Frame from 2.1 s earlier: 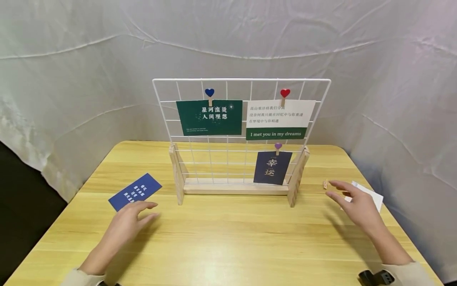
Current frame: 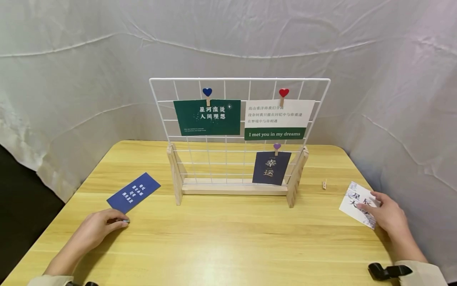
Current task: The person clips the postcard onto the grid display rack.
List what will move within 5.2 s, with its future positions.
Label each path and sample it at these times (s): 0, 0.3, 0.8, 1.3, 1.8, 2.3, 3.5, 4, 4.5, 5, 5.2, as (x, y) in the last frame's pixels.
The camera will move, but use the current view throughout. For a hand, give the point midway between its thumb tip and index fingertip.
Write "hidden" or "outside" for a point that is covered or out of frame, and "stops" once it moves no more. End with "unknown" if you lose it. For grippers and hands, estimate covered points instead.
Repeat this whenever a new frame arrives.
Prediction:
wooden clip with light blue heart: (124, 221) (126, 221) (126, 222) (127, 223) (129, 224) (129, 225) (131, 223) (132, 221) stops
right hand: (368, 196) (366, 197) (363, 198) (363, 198) (362, 193) (360, 195) (357, 192) (361, 195) unknown

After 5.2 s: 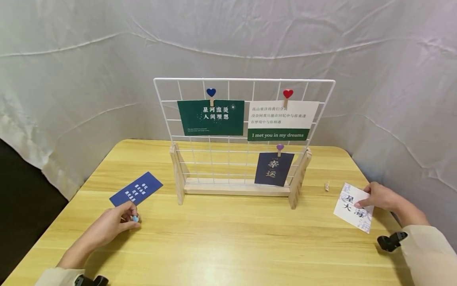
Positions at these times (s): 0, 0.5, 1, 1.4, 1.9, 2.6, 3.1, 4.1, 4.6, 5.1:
white postcard with dark Chinese characters: (355, 207) (356, 205) (358, 201) (355, 200) (351, 193) (345, 190) (332, 189) (303, 191) (289, 188) (271, 184)
wooden clip with light blue heart: (136, 218) (138, 214) (142, 207) (147, 203) (152, 197) (165, 190) (174, 185) (190, 173) (199, 166) (206, 162)
left hand: (141, 221) (146, 216) (148, 208) (149, 203) (153, 199) (165, 190) (175, 184) (191, 169) (199, 163) (206, 158)
right hand: (362, 199) (365, 194) (366, 186) (365, 182) (363, 178) (356, 172) (344, 172) (312, 169) (299, 171) (281, 171)

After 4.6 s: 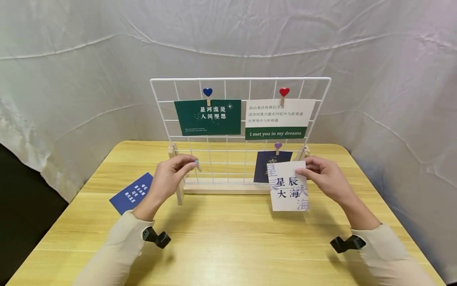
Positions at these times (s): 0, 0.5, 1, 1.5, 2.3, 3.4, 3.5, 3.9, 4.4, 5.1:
white postcard with dark Chinese characters: (288, 186) (270, 183) (255, 180) (246, 176) (239, 171) (237, 170) stops
wooden clip with light blue heart: (197, 166) (204, 162) (211, 157) (220, 153) (231, 148) (236, 148) stops
left hand: (198, 163) (204, 158) (210, 154) (220, 150) (232, 146) (239, 143) (239, 143) stops
right hand: (298, 169) (280, 169) (266, 167) (256, 163) (249, 161) (246, 157) stops

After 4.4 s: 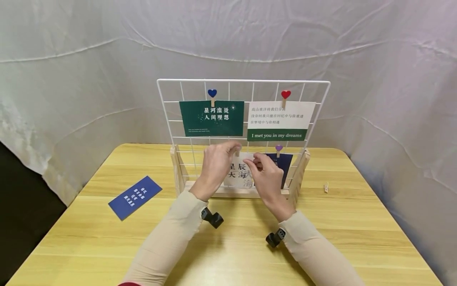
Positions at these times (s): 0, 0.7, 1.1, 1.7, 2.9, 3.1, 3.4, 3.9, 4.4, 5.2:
left hand: (242, 146) (242, 148) (241, 148) (238, 149) (220, 169) (218, 171) (214, 174) (204, 179) (189, 182) (160, 182)
right hand: (249, 158) (250, 159) (250, 159) (251, 160) (261, 171) (263, 173) (265, 176) (271, 179) (279, 181) (301, 182)

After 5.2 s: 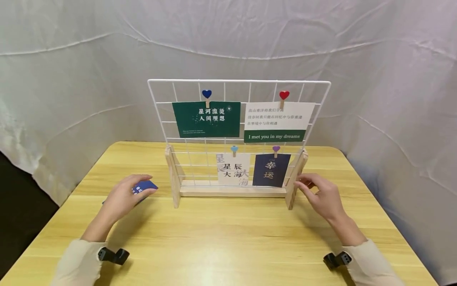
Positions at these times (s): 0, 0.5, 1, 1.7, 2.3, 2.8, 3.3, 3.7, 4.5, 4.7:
left hand: (155, 183) (146, 182) (140, 186) (136, 191) (132, 195) (126, 197) (125, 199) (125, 199) (126, 192) (124, 190)
right hand: (299, 182) (312, 174) (321, 168) (325, 178) (323, 182) (322, 184) stops

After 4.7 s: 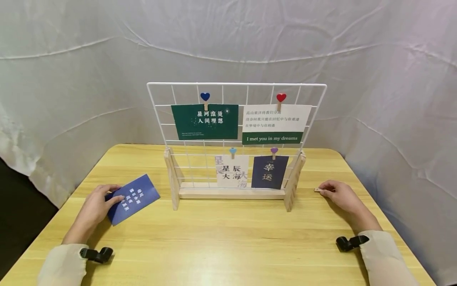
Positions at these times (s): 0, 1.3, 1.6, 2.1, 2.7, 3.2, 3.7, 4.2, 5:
blue postcard with white text: (132, 199) (138, 199) (141, 199) (144, 193) (155, 191) (166, 192) (177, 187) (183, 181) (188, 175)
small wooden clip: (318, 190) (318, 187) (319, 186) (318, 184) (319, 179) (321, 173) (318, 171) (300, 173) (272, 171)
left hand: (124, 192) (127, 189) (129, 188) (130, 188) (140, 192) (151, 194) (162, 191) (169, 187) (175, 182)
right hand: (320, 189) (322, 182) (322, 180) (321, 180) (322, 175) (326, 170) (322, 168) (305, 170) (276, 169)

